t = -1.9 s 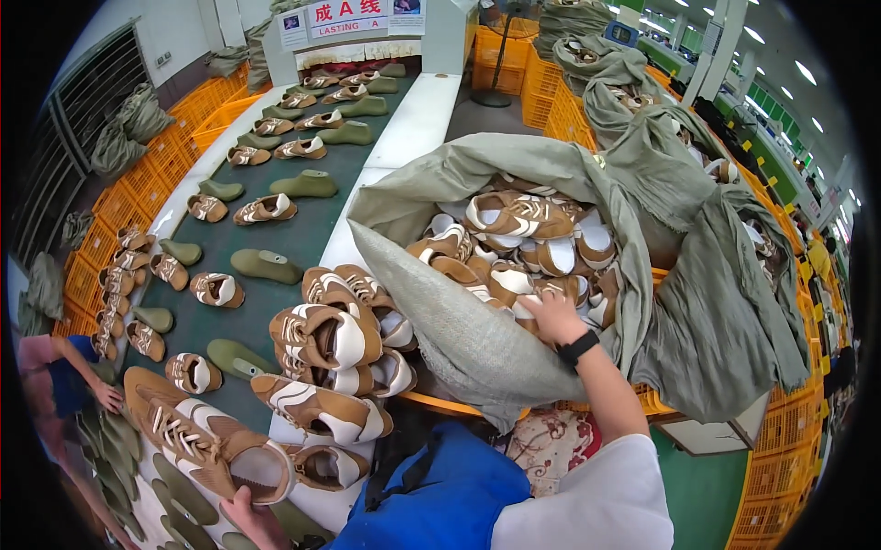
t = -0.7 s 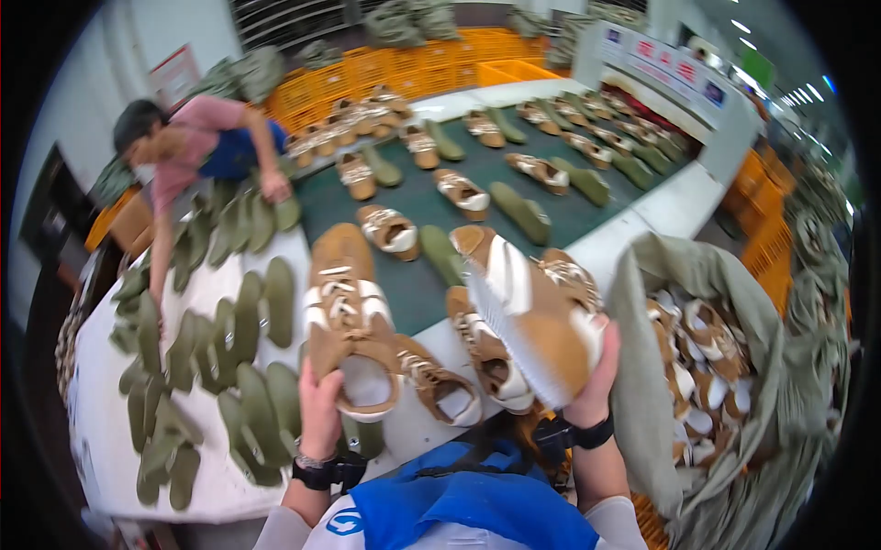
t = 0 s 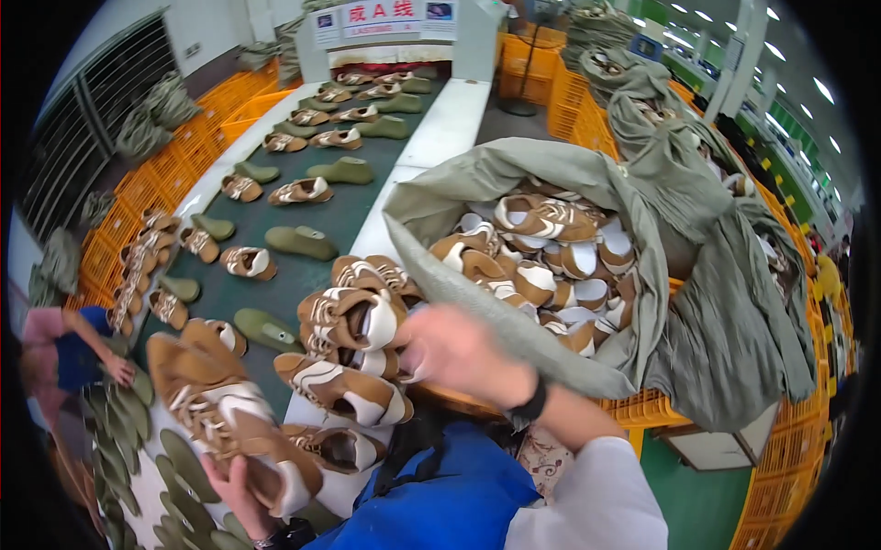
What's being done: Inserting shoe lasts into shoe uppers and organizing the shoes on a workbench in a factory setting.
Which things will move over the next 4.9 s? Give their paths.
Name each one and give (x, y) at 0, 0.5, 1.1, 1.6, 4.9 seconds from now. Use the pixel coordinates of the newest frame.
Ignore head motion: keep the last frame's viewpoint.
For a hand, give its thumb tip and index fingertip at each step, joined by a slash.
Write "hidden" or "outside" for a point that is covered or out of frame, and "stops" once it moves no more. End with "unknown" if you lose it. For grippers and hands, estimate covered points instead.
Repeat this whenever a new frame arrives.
brown and white shoe upper: (207, 392) (203, 363) (214, 371) (200, 446) (145, 477)
brown and white shoe upper: (237, 429) (219, 418) (230, 427) (191, 380) (157, 472)
brown and white shoe upper: hidden (538, 280) (515, 245) (252, 403) (124, 437)
left hand: (239, 459)/(210, 437) (213, 452)/(197, 432) (230, 461)/(184, 439) (262, 468)/(237, 446) (334, 520)/(307, 501)
right hand: (411, 355)/(408, 339) (544, 269)/(549, 257) (506, 330)/(513, 318) (367, 508)/(349, 492) unknown

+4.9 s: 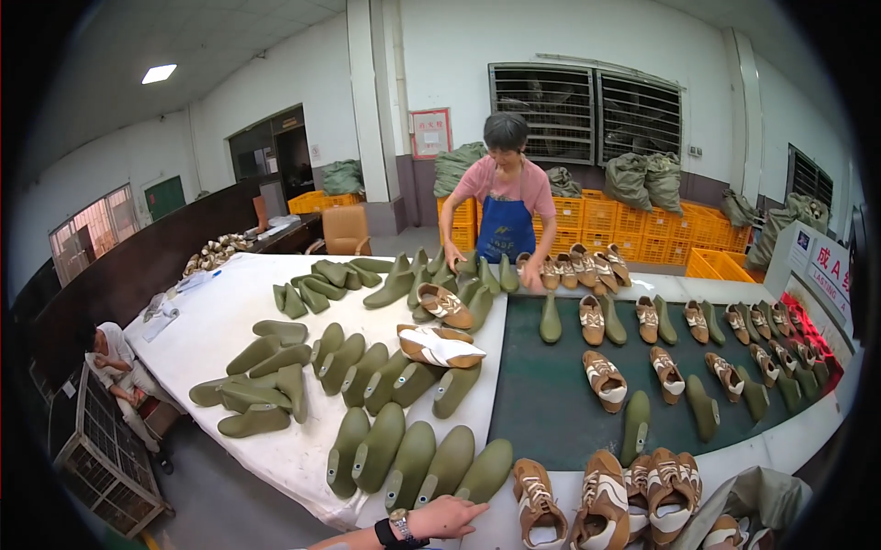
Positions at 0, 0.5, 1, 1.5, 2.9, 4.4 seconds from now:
green shoe last: (485, 472) (485, 472) (485, 472) (477, 479) (571, 393) (595, 398)
left hand: (470, 529)/(486, 506) (472, 528)/(488, 504) (423, 508)/(431, 486) (410, 503)/(416, 480) (428, 498)/(422, 479) (417, 485)/(413, 473)

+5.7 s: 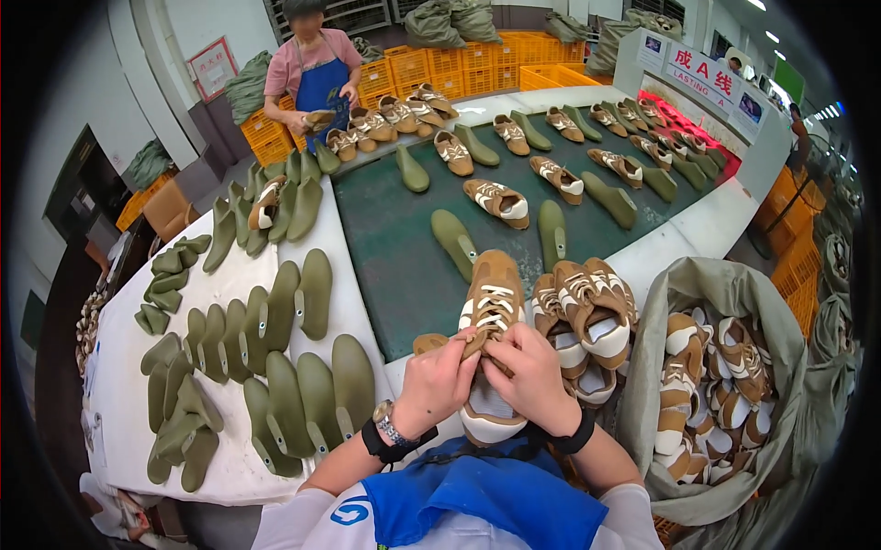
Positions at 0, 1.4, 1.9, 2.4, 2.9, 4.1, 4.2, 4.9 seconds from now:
brown and white shoe upper: (491, 337) (420, 254) (413, 220) (455, 216) stops
brown and white shoe upper: hidden hidden hidden hidden (673, 456) (758, 424) (762, 417) (605, 325)
left hand: (476, 356)/(473, 331) (425, 317)/(414, 309) (419, 262)/(403, 241) (435, 395)/(437, 360) (442, 399)/(447, 359) (486, 424)/(502, 392) (493, 423)/(509, 390) (610, 367)/(610, 335)
right hand: (489, 362)/(489, 348) (479, 365)/(477, 335) (519, 384)/(516, 370) (533, 399)/(534, 387) (668, 483)/(694, 460) (762, 475)/(796, 455) (760, 474)/(794, 456) (649, 403)/(594, 394)

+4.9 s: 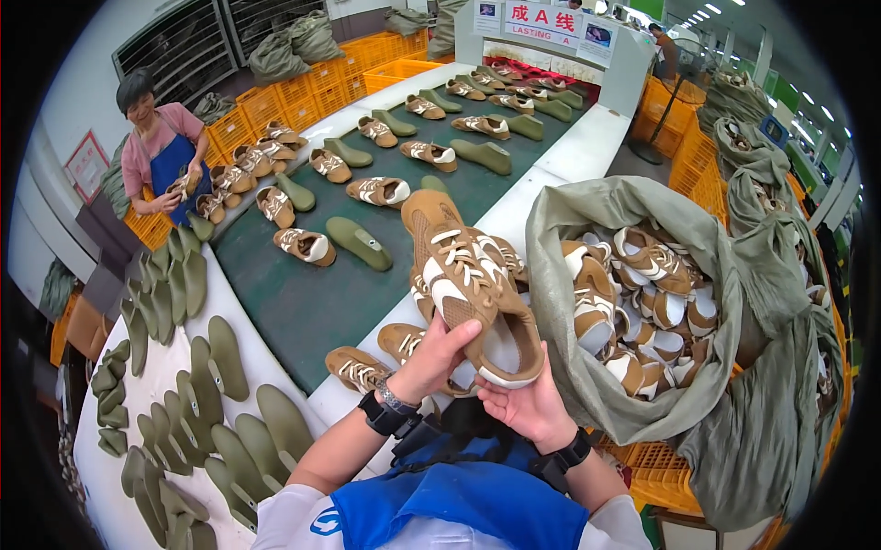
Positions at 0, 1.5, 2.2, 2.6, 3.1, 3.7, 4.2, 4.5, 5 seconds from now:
brown and white shoe upper: (471, 289) (396, 370) (351, 369) stops
brown and white shoe upper: hidden (611, 314) (507, 325) (456, 327) (410, 312) (414, 321) (398, 317) (381, 320) (270, 345)
brown and white shoe upper: hidden hidden hidden hidden (639, 372) (625, 361) (663, 268) (609, 254) (368, 340)
left hand: (476, 326)/(475, 296) (378, 376)/(366, 382) (427, 333)/(429, 328) (389, 342)/(432, 341) (393, 371)/(387, 326) (396, 372)/(384, 330) (379, 368)/(372, 331) (365, 370)/(354, 336) (263, 397)/(250, 371)
right hand: (549, 343)/(488, 355) (633, 297)/(642, 282) (622, 284)/(593, 266) (458, 413)/(456, 387) (595, 388)/(603, 367) (618, 382)/(638, 349) (633, 361)/(682, 344) (585, 357)/(633, 337) (409, 401)/(414, 361)

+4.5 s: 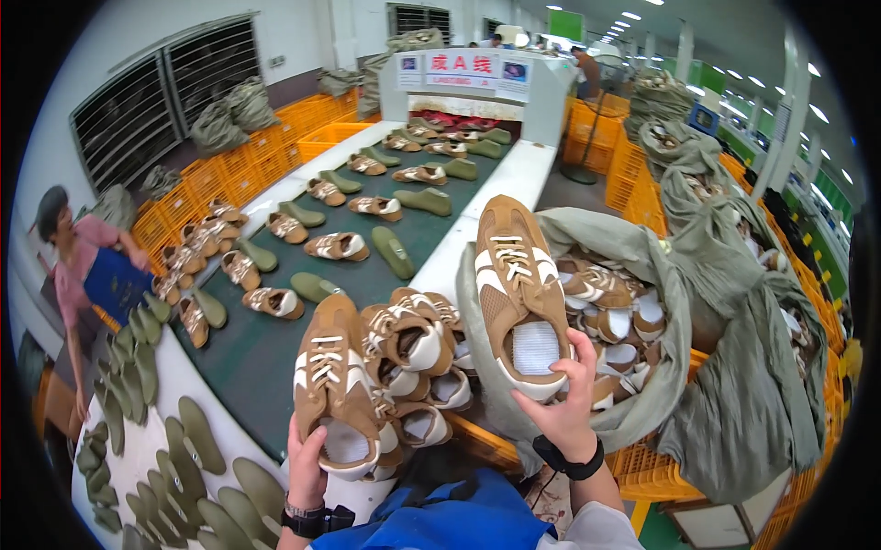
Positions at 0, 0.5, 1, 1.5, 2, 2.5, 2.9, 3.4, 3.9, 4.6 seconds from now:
brown and white shoe upper: (335, 385) (239, 417) (244, 452) (151, 397) stops
brown and white shoe upper: (522, 296) (321, 404) (359, 403) (365, 400) (263, 416) (304, 409) (315, 405) (317, 405) (309, 407) (317, 406)
left hand: (323, 430)/(310, 401) (238, 462)/(224, 440) (228, 466)/(227, 456) (210, 418)/(211, 411) (296, 443)/(275, 425) (307, 435)/(267, 410) (310, 427)/(305, 413) (325, 442)/(333, 432) (304, 447)/(304, 436) (305, 446)/(304, 435)
right hand: (517, 391)/(556, 366) (370, 454)/(367, 418) (395, 433)/(395, 391) (400, 418)/(397, 392) (342, 482)/(319, 454) (346, 418)/(329, 389) (350, 409)/(331, 376) (351, 435)/(336, 418) (354, 433)/(325, 415) (327, 460)/(335, 452)

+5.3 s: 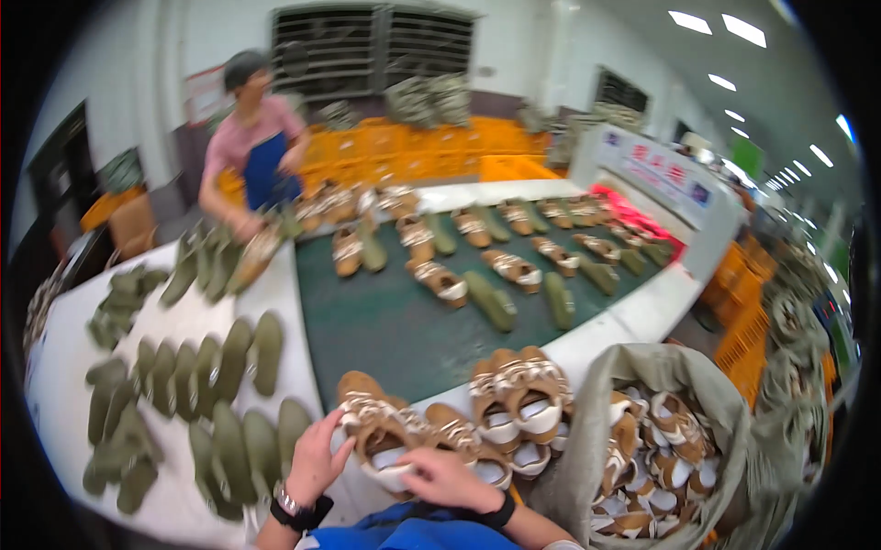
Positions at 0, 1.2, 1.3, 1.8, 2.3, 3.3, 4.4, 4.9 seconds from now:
brown and white shoe upper: (377, 429) (495, 401) (507, 401) (498, 378) (385, 319) (369, 304) stops
green shoe last: (293, 433) (355, 348) (382, 340) (430, 333) stops
green shoe last: (263, 451) (263, 451) (263, 451) (263, 451) (263, 451) (263, 462) (350, 367) (364, 371)
left hand: (352, 443)/(340, 414) (366, 365)/(360, 348) (391, 353)/(386, 338) (421, 354)/(417, 335) (308, 475)/(312, 450) (273, 487)/(254, 464) (350, 389)/(339, 367) (420, 468)/(432, 453)
right hand: (401, 477)/(399, 461) (518, 466)/(531, 452) (524, 464)/(538, 452) (514, 440)/(534, 426) (390, 323)/(399, 314) (536, 444)/(538, 424) (578, 479)/(591, 470) (576, 491)/(599, 484)

